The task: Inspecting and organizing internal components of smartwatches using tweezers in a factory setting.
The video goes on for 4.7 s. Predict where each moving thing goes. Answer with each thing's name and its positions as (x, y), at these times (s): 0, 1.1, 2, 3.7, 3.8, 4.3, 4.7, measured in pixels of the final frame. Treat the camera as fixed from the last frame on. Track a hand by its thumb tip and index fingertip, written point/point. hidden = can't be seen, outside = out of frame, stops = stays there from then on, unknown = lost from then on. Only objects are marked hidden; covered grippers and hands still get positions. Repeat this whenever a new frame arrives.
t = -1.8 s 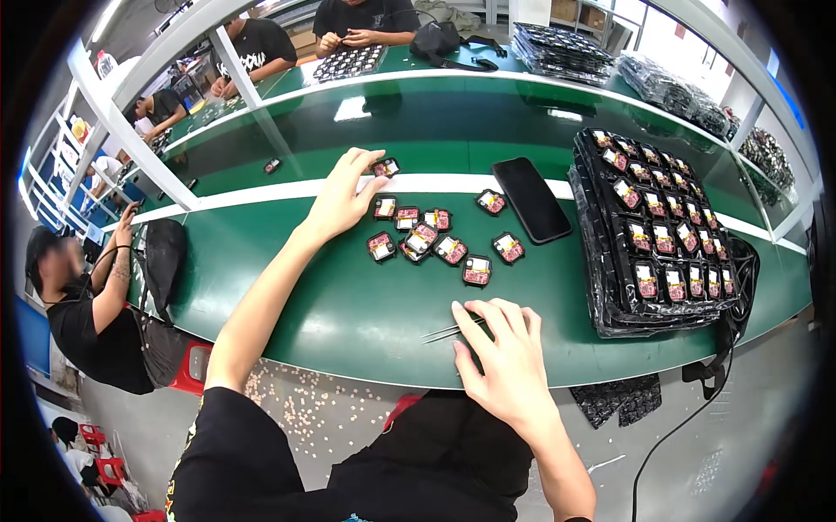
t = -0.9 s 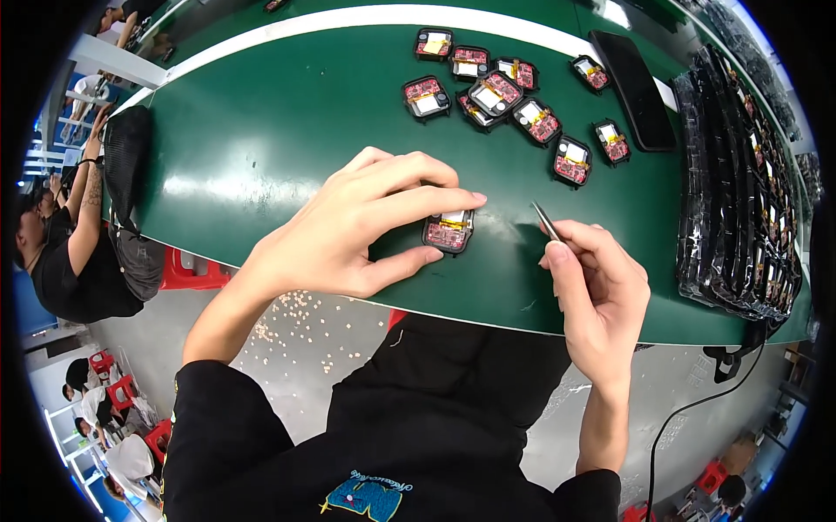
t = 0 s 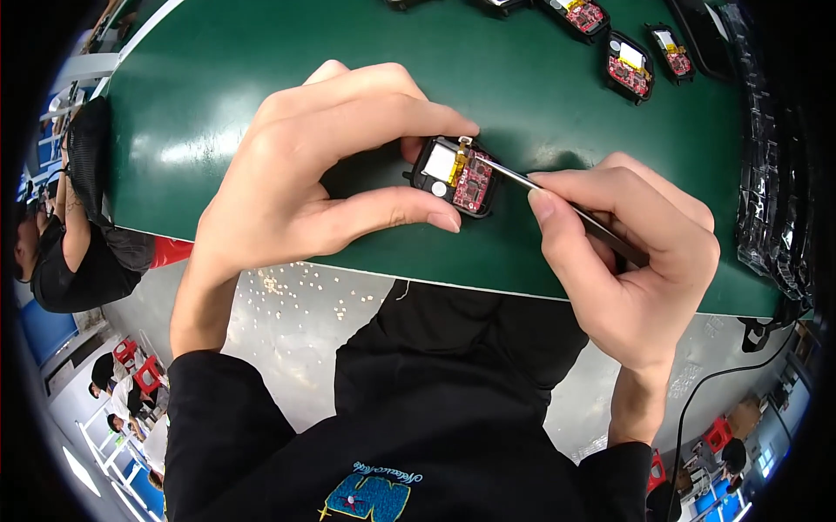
metal tweezers: (555, 202) (516, 167) (548, 197) (697, 276) (647, 227) (678, 166) (610, 151)
open smartwatch case: (456, 176) (458, 170) (451, 183) (687, 258) (634, 217) (640, 126) (654, 129)
open smartwatch case: hidden hidden hidden outside outside (501, 160) (487, 164)
left hand: (437, 247)/(455, 133) (436, 240)/(450, 123) (435, 258)/(450, 140) outside outside (463, 200)/(546, 140) (466, 216)/(529, 97)
right hand: (550, 199)/(542, 184) (541, 190)/(535, 153) (543, 202)/(531, 176) (645, 283)/(712, 238) (611, 240)/(658, 207) (630, 147)/(670, 114) (596, 178)/(598, 121)

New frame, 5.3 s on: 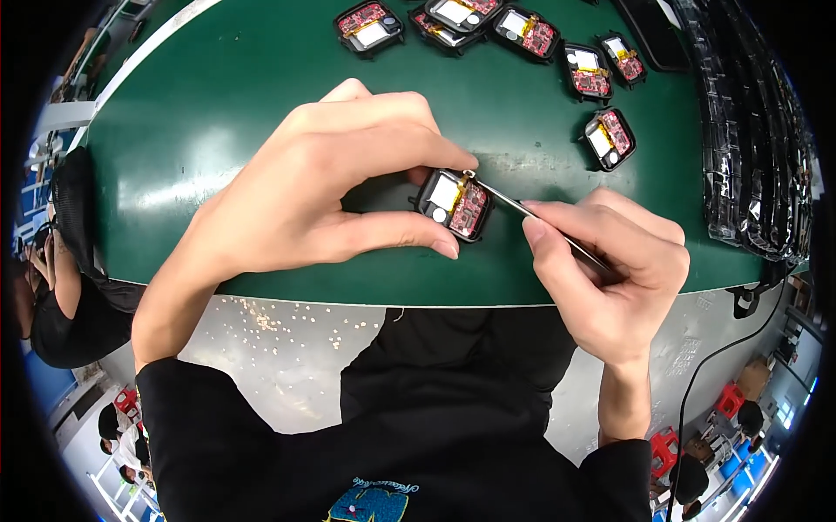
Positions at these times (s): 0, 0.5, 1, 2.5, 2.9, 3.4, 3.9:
metal tweezers: (538, 222) (533, 218) (510, 201) (524, 234) (520, 225) (560, 210) (548, 184)
open smartwatch case: (455, 204) (452, 197) (450, 194) (441, 206) (438, 196) (456, 192) (493, 101)
left hand: (424, 259)/(456, 167) (427, 263)/(461, 156) (422, 250)/(451, 153) (412, 257)/(448, 176) (413, 244)/(448, 172) (447, 237)/(469, 164) outside
right hand: (537, 228)/(536, 207) (535, 226)/(527, 196) (527, 215)/(520, 185) (518, 231)/(510, 212) (518, 231)/(516, 212) (549, 213)/(555, 187) (552, 203)/(557, 177)

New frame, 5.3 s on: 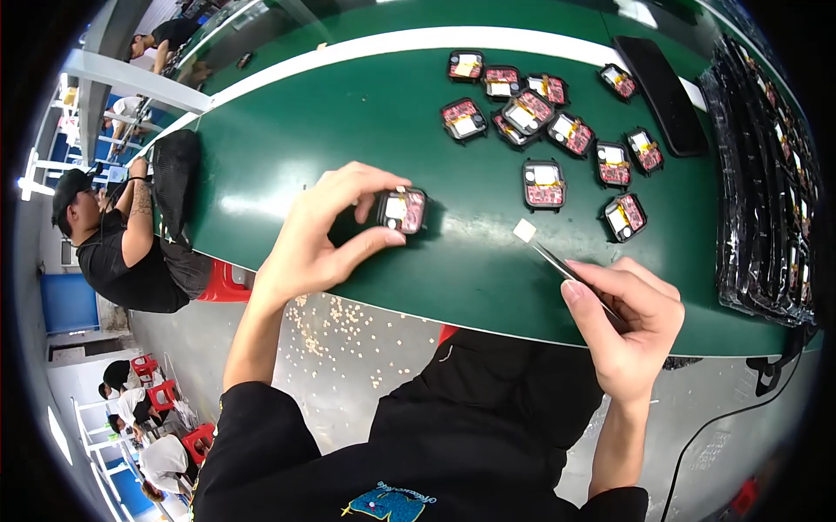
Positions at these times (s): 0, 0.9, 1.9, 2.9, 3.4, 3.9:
metal tweezers: (575, 278) (550, 287) (549, 287) (548, 296) (549, 295) (612, 404)
open smartwatch case: (402, 210) (499, 275) (483, 271) (491, 269) (526, 276) (484, 249)
left hand: (393, 243)/(399, 190) (472, 320)/(496, 243) (471, 319)/(489, 244) (472, 321)/(492, 257) (474, 321)/(494, 249) (430, 260)/(442, 210)
right hand: (570, 282)/(574, 258) (551, 289)/(544, 275) (557, 294)/(552, 269) (555, 302)/(543, 280) (561, 301)/(561, 283) (618, 411)/(611, 407)

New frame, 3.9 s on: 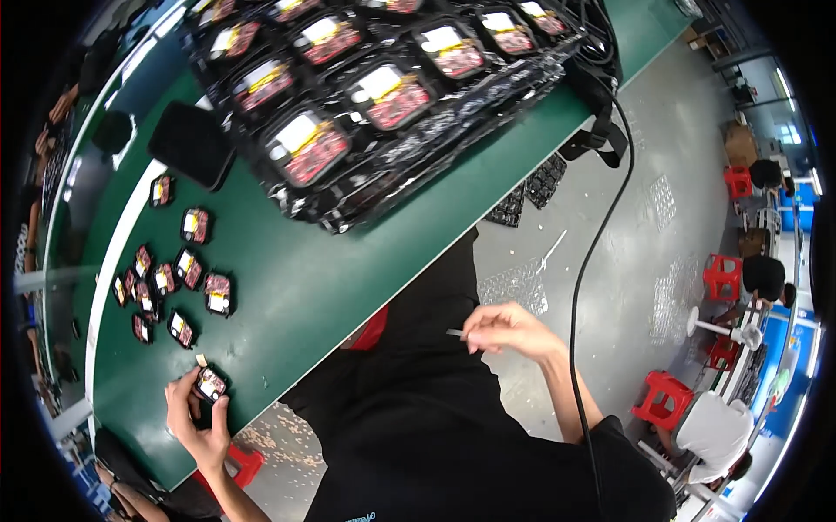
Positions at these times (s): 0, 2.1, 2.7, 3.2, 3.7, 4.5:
metal tweezers: (460, 333) hidden hidden hidden hidden (576, 13)
open smartwatch case: (210, 384) (195, 371) (198, 364) (144, 314) (102, 246) outside
black plastic tray: hidden (528, 199) (716, 230) hidden outside (360, 24)
left hand: (221, 398)/(194, 371) (210, 383)/(184, 370) (223, 372)/(187, 353) (181, 329)/(136, 290) (141, 263)/(96, 209) outside
right hand: (471, 333)/(464, 334) (530, 218)/(529, 221) (740, 259)/(743, 244) unknown

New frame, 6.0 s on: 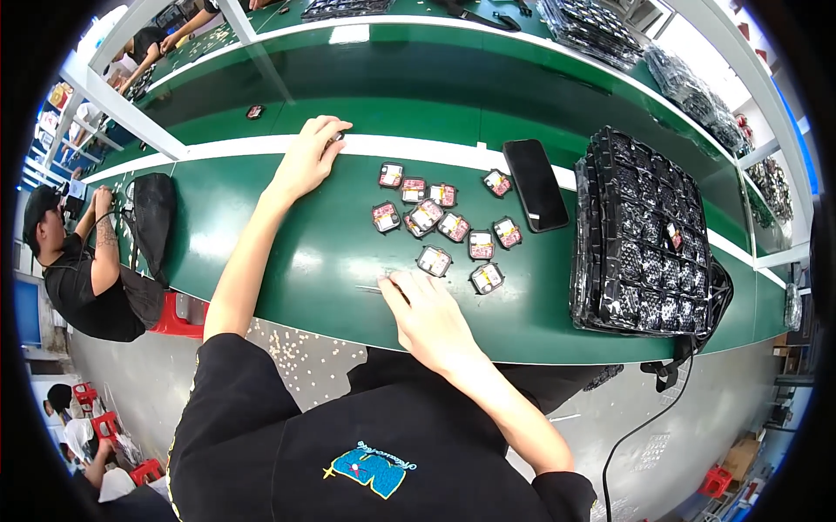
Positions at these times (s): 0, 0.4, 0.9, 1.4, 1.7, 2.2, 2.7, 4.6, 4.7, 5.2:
open smartwatch case: (336, 136) (305, 153) (310, 158) stops
open smartwatch case: (255, 112) (255, 112) (264, 107) (282, 155) (291, 161) stops
bunch of open smartwatch cases: (414, 202) (414, 202) (417, 201) (403, 209) (412, 195) (691, 159) (679, 189) stops
left hand: (340, 142)/(347, 126) (322, 151)/(316, 133) (273, 108)/(270, 99) (283, 149)/(285, 135) (297, 150)/(301, 133) (637, 283)/(652, 234) (637, 292)/(651, 243) unknown
right hand: (398, 308)/(388, 279) (362, 233)/(383, 154) (370, 215)/(394, 194) (366, 211)/(389, 205) (383, 183)/(416, 183) (673, 148)/(684, 153) (679, 145)/(682, 170) (690, 207)/(697, 217) (694, 212)/(702, 220) (678, 197)/(685, 193)

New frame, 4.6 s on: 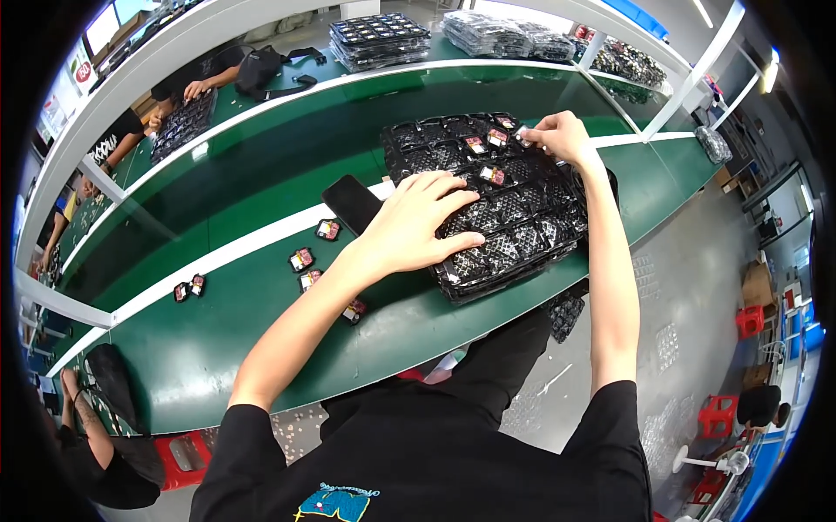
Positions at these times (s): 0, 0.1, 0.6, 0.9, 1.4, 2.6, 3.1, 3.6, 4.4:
open smartwatch case: (311, 320) (311, 320) (311, 320) (311, 320) (311, 320) (311, 320) (310, 318) (297, 268) (457, 117)
open smartwatch case: (328, 230) (328, 230) (328, 230) (328, 230) hidden (480, 211) (488, 213) stops
right hand: (523, 137)/(538, 140) (529, 139)/(545, 140) (502, 138)/(509, 130) (491, 109)/(489, 104) (503, 115)/(501, 108) (334, 318)/(345, 296) (337, 306)/(354, 286) (341, 298)/(359, 286) (523, 172)/(530, 153)

